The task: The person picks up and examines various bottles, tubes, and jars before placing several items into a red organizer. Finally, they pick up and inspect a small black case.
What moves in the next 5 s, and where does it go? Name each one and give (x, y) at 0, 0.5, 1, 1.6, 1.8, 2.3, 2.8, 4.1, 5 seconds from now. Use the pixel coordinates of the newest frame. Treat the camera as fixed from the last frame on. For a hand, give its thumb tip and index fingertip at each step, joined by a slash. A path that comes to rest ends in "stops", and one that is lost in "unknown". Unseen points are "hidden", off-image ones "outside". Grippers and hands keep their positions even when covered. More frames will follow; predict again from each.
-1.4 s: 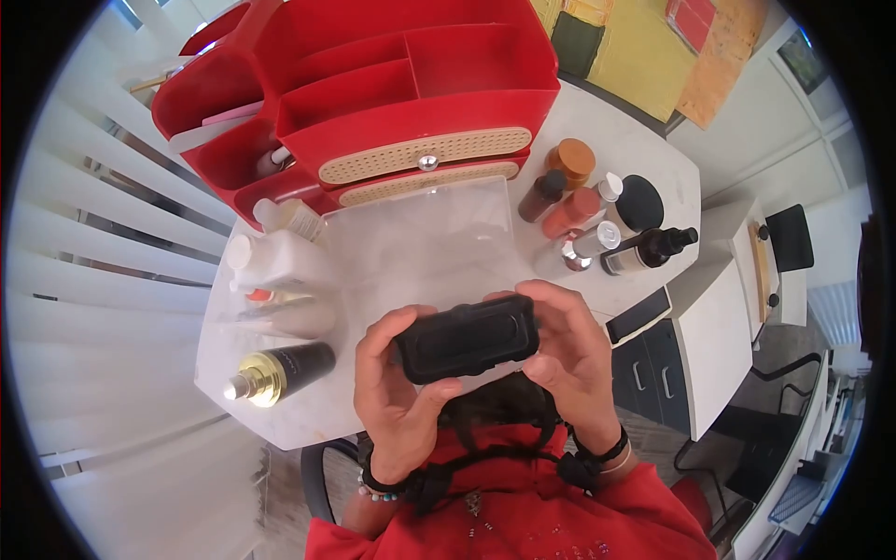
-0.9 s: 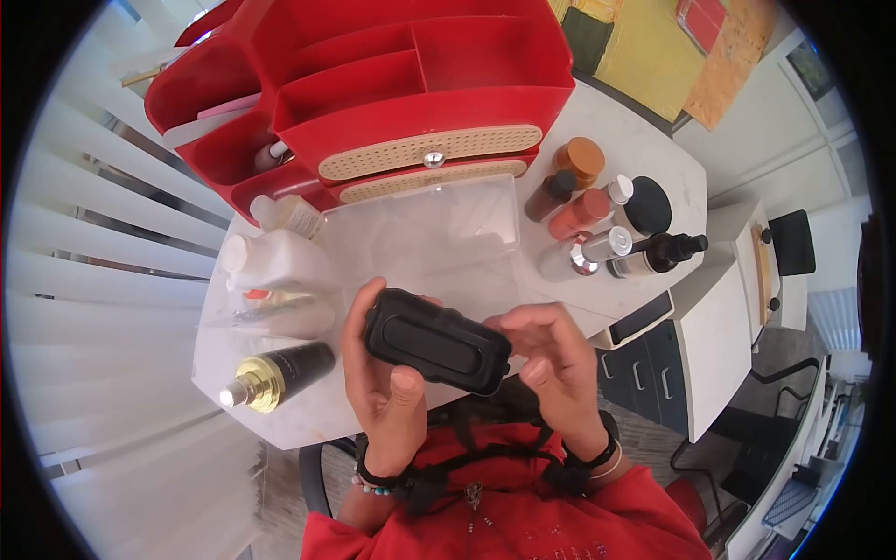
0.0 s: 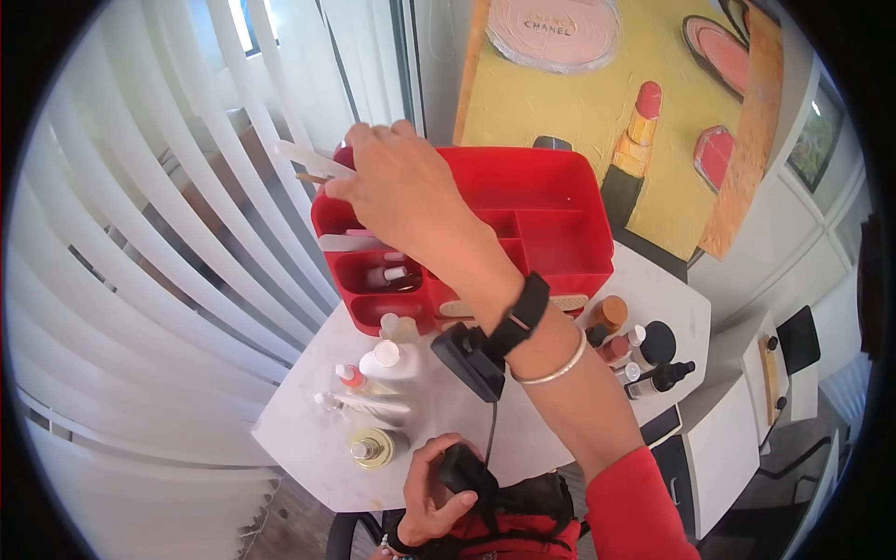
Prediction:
small black case: (466, 473) (454, 474) (448, 473) (443, 474) (441, 472) (442, 470) (445, 470) (443, 464) (451, 471)
white-and-teal nail file and thin gold tool bunch: (316, 167) (315, 172) (373, 113) (583, 166) (633, 278) (486, 387) (504, 401) (504, 401) hidden
left hand: (479, 496)/(450, 437) (468, 496)/(455, 441) (464, 493)/(452, 443) (457, 488)/(445, 442) (454, 484)/(441, 438) (458, 483)/(439, 436) (462, 483)/(440, 435) (465, 477)/(450, 434) (476, 487)/(453, 442)
right hand: (339, 180)/(363, 157) (312, 200)/(343, 190) (337, 116)/(350, 139) (674, 148)/(612, 145) (683, 280)/(633, 284) (489, 411)/(497, 395) (524, 403)/(525, 378) (349, 268)/(344, 255) (492, 429)/(483, 414)

